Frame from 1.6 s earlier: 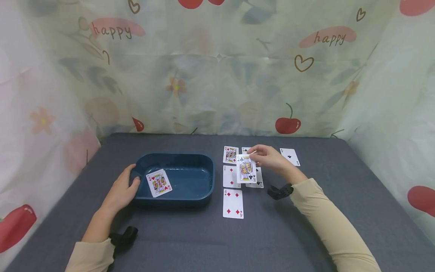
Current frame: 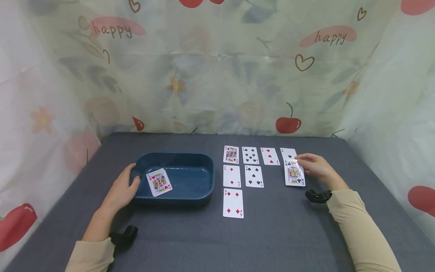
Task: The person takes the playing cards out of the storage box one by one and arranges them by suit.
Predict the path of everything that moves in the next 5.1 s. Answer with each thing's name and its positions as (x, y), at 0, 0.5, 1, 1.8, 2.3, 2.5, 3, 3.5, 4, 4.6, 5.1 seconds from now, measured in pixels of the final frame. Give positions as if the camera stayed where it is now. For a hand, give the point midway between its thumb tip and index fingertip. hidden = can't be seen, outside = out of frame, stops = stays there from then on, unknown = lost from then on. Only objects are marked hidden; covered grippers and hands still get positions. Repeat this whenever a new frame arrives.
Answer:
right hand: (293, 159) (297, 162) (297, 164) (270, 155) (220, 154) (204, 154) (175, 158) (164, 165) (162, 172) (165, 176) (169, 180)

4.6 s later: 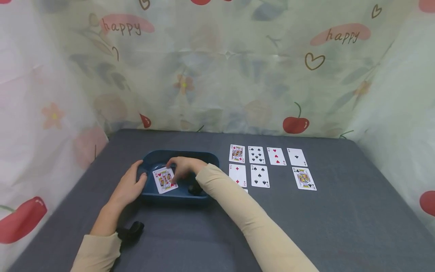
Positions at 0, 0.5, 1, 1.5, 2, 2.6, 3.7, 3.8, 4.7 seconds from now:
king of hearts playing card: (165, 180) (168, 186) (167, 183) (170, 177) (183, 165) (210, 160) (260, 165) (264, 167) (284, 176)
right hand: (171, 173) (174, 178) (175, 171) (177, 162) (189, 150) (217, 145) (265, 151) (269, 152) (287, 162)

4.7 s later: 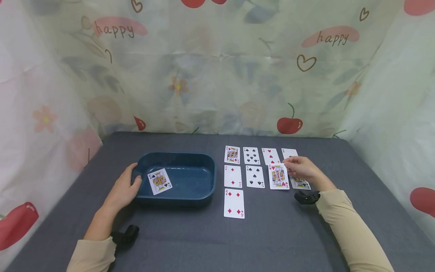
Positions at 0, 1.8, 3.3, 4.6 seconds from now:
right hand: (281, 162) (254, 154) (175, 157) (161, 172)

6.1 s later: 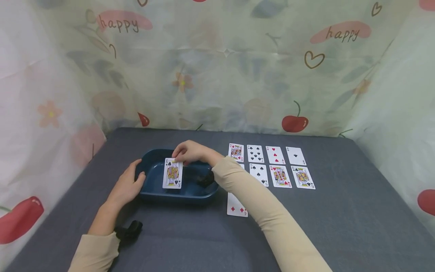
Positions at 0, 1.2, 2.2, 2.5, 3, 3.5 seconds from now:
king of spades playing card: (173, 173) (210, 159) (259, 174) (264, 183) (264, 196) (263, 201)
right hand: (176, 158) (215, 144) (262, 160) (265, 168) (264, 178) (262, 184)

